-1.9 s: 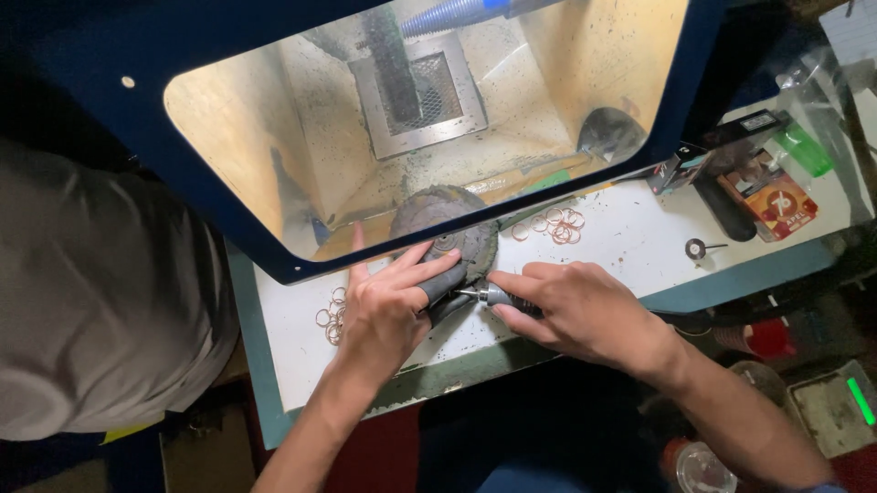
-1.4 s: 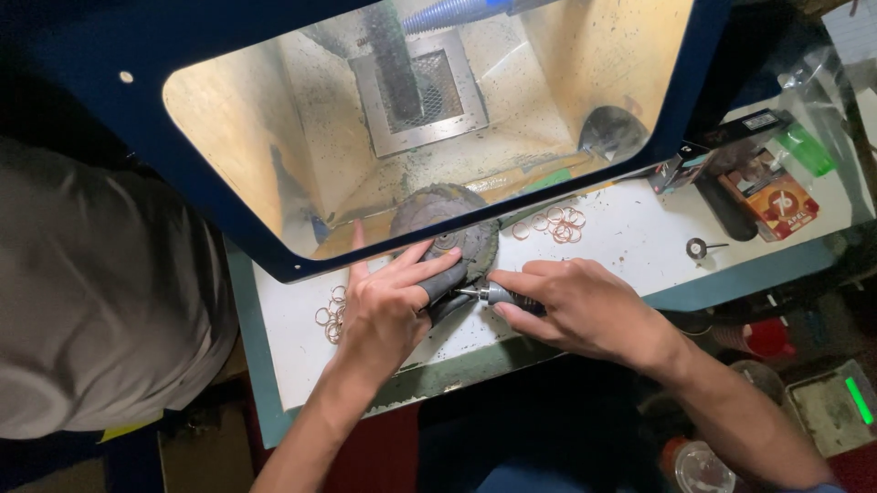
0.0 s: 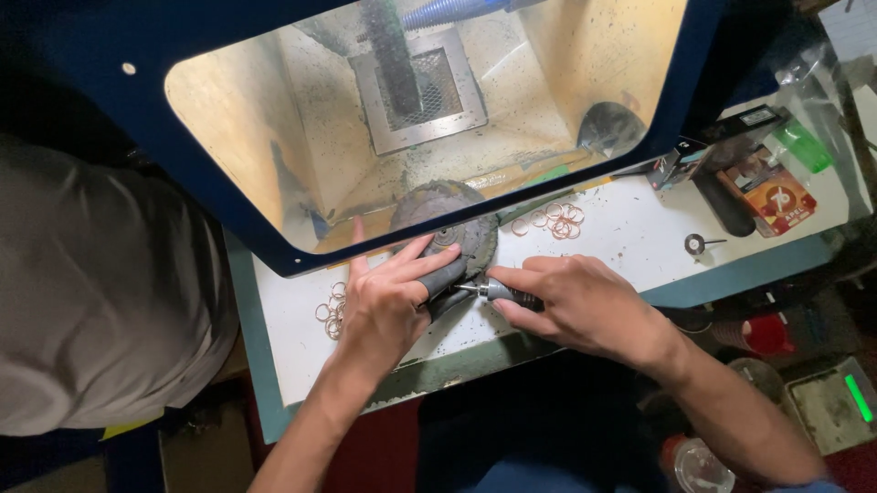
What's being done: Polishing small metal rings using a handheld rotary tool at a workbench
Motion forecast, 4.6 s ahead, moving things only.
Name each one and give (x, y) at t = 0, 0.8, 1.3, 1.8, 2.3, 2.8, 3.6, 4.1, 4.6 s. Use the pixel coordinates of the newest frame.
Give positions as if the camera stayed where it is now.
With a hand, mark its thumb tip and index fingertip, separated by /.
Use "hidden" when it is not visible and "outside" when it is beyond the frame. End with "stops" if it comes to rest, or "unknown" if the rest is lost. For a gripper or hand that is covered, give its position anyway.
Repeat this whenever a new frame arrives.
handheld rotary tool: (502, 292) (500, 290) (521, 294) (502, 290) (503, 293) (549, 283) (561, 282) (569, 334) (586, 328)
left hand: (457, 296)/(459, 280) (457, 297)/(458, 281) (458, 296)/(457, 283) (457, 294)/(459, 282) (455, 296)/(457, 285) (455, 289)/(457, 280) (354, 340)/(334, 300) (486, 379)/(481, 362) (519, 364)/(510, 354)
right hand: (498, 305)/(485, 275) (497, 305)/(485, 271) (515, 306)/(504, 272) (497, 303)/(485, 271) (496, 304)/(483, 273) (540, 297)/(530, 260) (553, 302)/(543, 262) (549, 366)/(533, 333) (551, 362)/(562, 334)

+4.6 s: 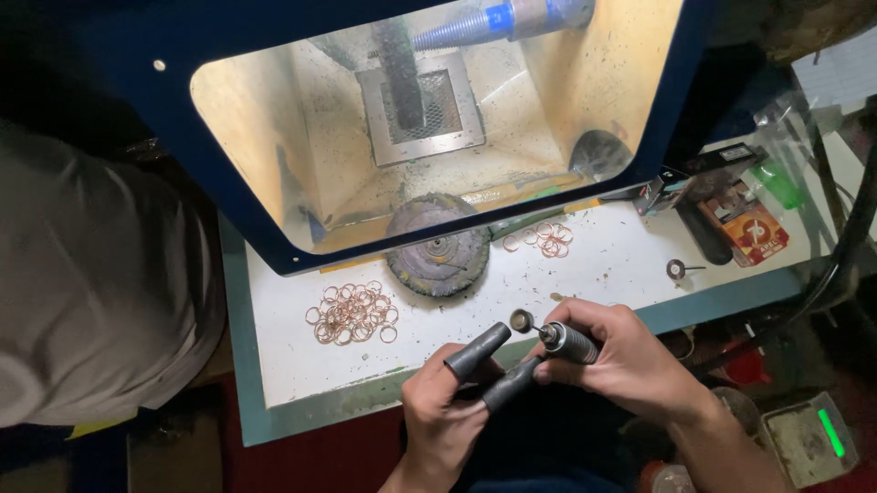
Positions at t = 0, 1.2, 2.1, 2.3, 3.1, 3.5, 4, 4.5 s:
handheld rotary tool: (569, 342) (553, 280) (513, 278) (500, 282) (478, 281) (469, 278) (524, 264) (550, 255)
left hand: (503, 374)/(494, 364) (464, 354)/(457, 310) (433, 320)/(450, 291) (456, 309)/(447, 309) (433, 324)/(425, 311) (444, 304)/(434, 299) (420, 306)/(431, 302) (412, 312)/(436, 297)
right hand: (534, 374)/(546, 348) (531, 295)/(550, 268) (489, 290)/(511, 271) (475, 302)/(489, 273) (459, 296)/(471, 269) (456, 292)/(465, 266) (510, 273)/(526, 241) (540, 262)/(556, 239)

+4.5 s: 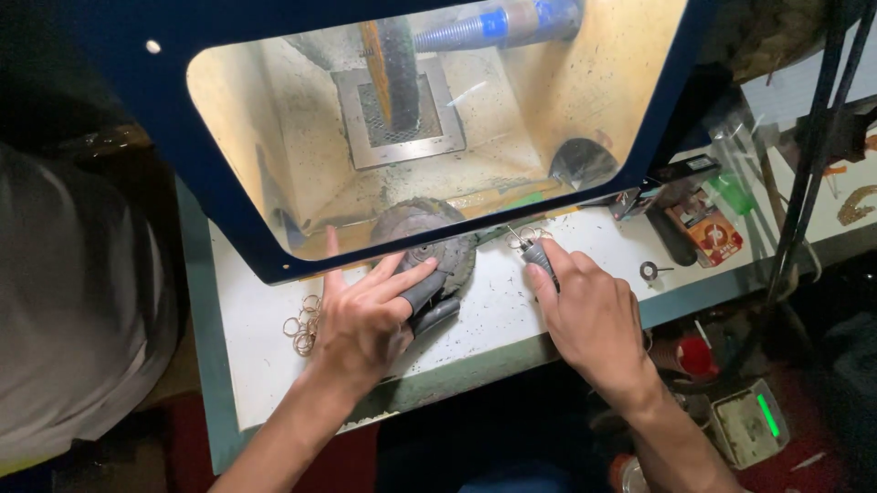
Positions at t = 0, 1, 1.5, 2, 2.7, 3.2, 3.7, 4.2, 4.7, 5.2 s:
handheld rotary tool: (539, 259) (511, 307) (479, 307) (479, 308) (481, 307) (481, 305) (481, 304) (477, 307) (496, 311) (480, 306)
left hand: (401, 319)/(427, 303) (424, 307)/(435, 296) (434, 301)/(438, 300) (440, 301)/(439, 299) (440, 304)/(440, 298) (441, 303)/(442, 297) (440, 305)/(442, 296) (442, 305)/(444, 296) stops
right hand: (531, 265)/(543, 243) (495, 322)/(502, 288) (476, 326)/(472, 293) (478, 321)/(467, 291) (478, 319)/(466, 294) (477, 315)/(464, 291) (479, 312)/(466, 295) (477, 321)/(469, 297) (493, 326)/(483, 295) (473, 316)/(471, 291)

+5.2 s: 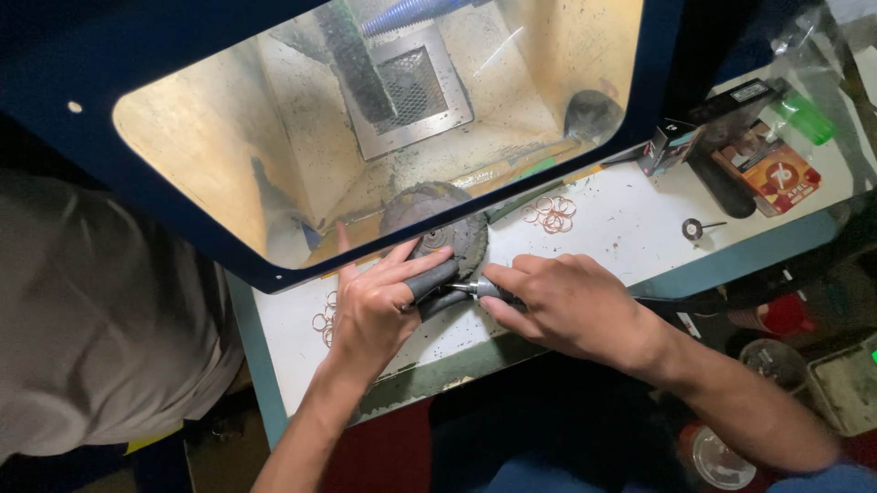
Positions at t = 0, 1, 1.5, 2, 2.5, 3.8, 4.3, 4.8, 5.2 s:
handheld rotary tool: (493, 289) (493, 288) (510, 287) (504, 294) (495, 291) (495, 291) (495, 291) (489, 291) (511, 295)
right hand: (485, 300)/(485, 273) (488, 296)/(484, 280) (500, 297)/(488, 273) (500, 308)/(489, 282) (488, 298)/(482, 280) (488, 300)/(481, 281) (487, 302)/(481, 282) (484, 301)/(482, 277) (506, 306)/(500, 278)

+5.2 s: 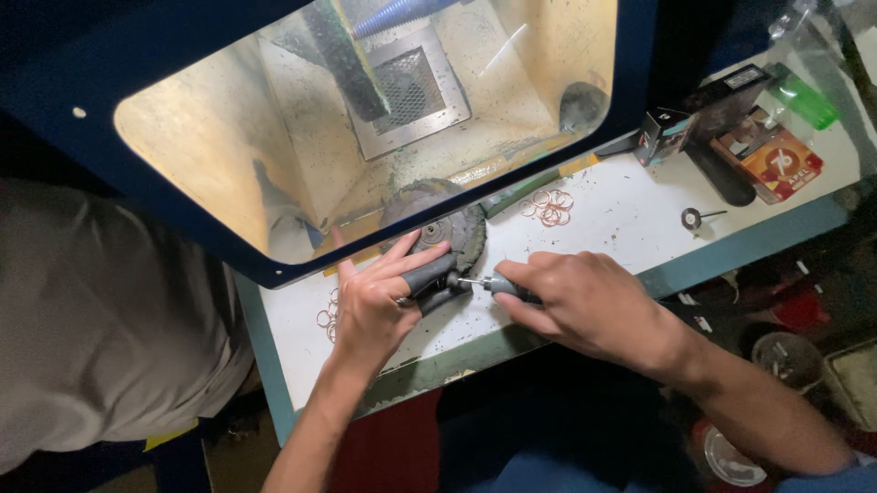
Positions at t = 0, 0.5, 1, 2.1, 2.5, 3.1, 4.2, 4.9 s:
handheld rotary tool: (507, 286) (551, 272) (554, 272) (559, 205) (531, 202) (496, 260) (453, 258) (541, 220)
left hand: (455, 291)/(451, 275) (460, 293)/(448, 302) (397, 316)/(385, 331) (388, 343)/(373, 334) (402, 356)/(383, 341) (397, 388)/(396, 349) (429, 296)/(429, 297) (425, 302)/(435, 302)
right hand: (501, 296)/(497, 270) (544, 292)/(538, 250) (547, 291)/(539, 250) (547, 226)/(551, 179) (528, 218)/(547, 203) (471, 279)/(483, 258) (442, 281)/(442, 258) (530, 229)/(548, 204)

